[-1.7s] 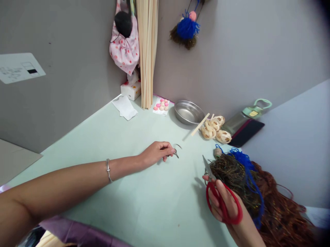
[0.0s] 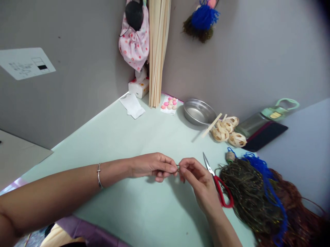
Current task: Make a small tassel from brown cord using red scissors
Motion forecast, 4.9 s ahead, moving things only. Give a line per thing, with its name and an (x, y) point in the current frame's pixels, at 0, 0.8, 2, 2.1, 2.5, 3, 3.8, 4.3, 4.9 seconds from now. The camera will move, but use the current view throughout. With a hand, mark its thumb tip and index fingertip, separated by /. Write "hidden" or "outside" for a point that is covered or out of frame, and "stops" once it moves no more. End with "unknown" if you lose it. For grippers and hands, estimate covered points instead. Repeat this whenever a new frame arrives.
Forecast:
brown cord tassel: (177, 170) (174, 171) (178, 165) (178, 165) (177, 166) (175, 165) (174, 168) (171, 166) (171, 179)
left hand: (178, 171)/(174, 176) (178, 169)/(174, 172) (180, 167)/(175, 171) (179, 166)/(174, 171) (177, 168)/(176, 166) (176, 160)/(175, 165) (179, 165)/(176, 164) (176, 155)/(172, 159) (177, 164)/(174, 165)
right hand: (181, 167)/(180, 166) (174, 174)/(176, 178) (178, 168)/(179, 170) (179, 167)/(180, 169) (180, 168)/(179, 172) (177, 168)/(177, 170) (182, 162)/(180, 163) (176, 166)/(174, 169) (192, 169)/(192, 184)

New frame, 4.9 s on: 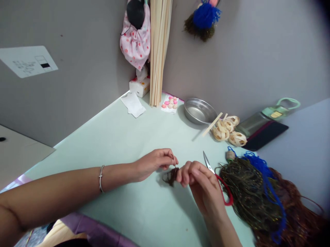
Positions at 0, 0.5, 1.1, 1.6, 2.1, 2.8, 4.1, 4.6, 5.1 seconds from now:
brown cord tassel: (172, 176) (172, 183) (175, 178) (179, 168) (183, 159) (179, 157) (166, 158) (172, 159) (171, 165)
left hand: (178, 162)/(175, 163) (181, 170)/(175, 174) (179, 166)/(175, 169) (172, 164)/(174, 164) (174, 151)/(173, 157) (175, 165)/(177, 165) (171, 145)/(170, 147) (173, 146)/(172, 144) (173, 152)/(169, 154)
right hand: (192, 166)/(192, 182) (179, 166)/(184, 182) (181, 163)/(183, 175) (179, 167)/(178, 172) (180, 166)/(177, 169) (179, 166)/(176, 167) (174, 172)/(169, 173) unknown

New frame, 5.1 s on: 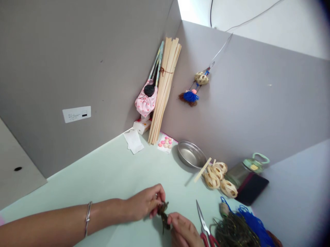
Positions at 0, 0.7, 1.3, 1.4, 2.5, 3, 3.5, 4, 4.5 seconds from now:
red-handled scissors: (207, 233) (207, 233) (207, 233) (207, 233) (207, 233) (207, 233) (207, 233) (205, 235) (195, 223)
brown cord tassel: (163, 215) (169, 205) (166, 193) (167, 198) (169, 214) (168, 215) (168, 216) (161, 181) (158, 179)
left hand: (166, 199)/(162, 200) (171, 211)/(168, 214) (165, 192)/(161, 199) (167, 197)/(163, 202) (169, 214)/(164, 218) (169, 215)/(164, 219) (170, 217)/(164, 220) (161, 181)/(158, 188) (159, 178)/(155, 187)
right hand: (175, 217)/(167, 225) (168, 222)/(163, 215) (168, 220)/(169, 208) (169, 218)/(178, 199) (189, 208)/(184, 210) (187, 208)/(182, 211) (186, 208)/(180, 212) (204, 239)/(203, 241) (197, 234)/(197, 217)

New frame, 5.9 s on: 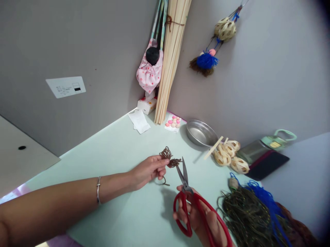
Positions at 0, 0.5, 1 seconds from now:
red-handled scissors: (190, 197) (197, 193) (188, 199)
left hand: (171, 160)/(162, 167) (173, 166)/(170, 172) (168, 157)/(164, 164)
right hand: (217, 234)/(183, 190) (207, 199)/(184, 184) (210, 210)/(173, 194)

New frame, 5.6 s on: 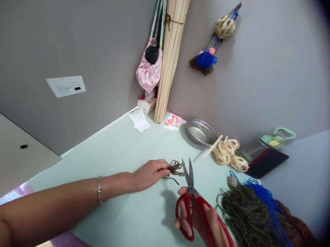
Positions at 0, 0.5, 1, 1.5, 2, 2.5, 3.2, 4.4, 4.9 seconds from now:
red-handled scissors: hidden (186, 198) (191, 195) (200, 185) stops
brown cord tassel: (174, 168) (173, 166) (175, 177) (173, 164) (174, 170) (162, 198) (174, 184) (177, 174) (178, 181)
left hand: (171, 171)/(169, 178) (170, 168)/(172, 173) (172, 177)/(173, 184) (172, 164)/(178, 171) (176, 176)/(175, 177) (172, 194)/(177, 197) (178, 183)/(172, 183) (176, 177)/(168, 181) (178, 182)/(169, 185)

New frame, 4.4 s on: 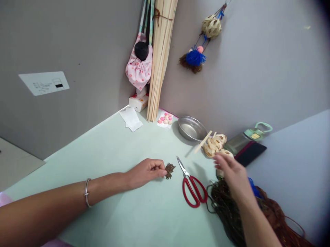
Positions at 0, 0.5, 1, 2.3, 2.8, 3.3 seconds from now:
brown cord tassel: (169, 171) (171, 177) (171, 178) (161, 185) (159, 189) (161, 193)
left hand: (168, 174)/(160, 178) (170, 179)/(162, 182) (170, 180)/(161, 183) (163, 157)/(158, 168) (167, 169)/(163, 170) (167, 184)/(166, 186)

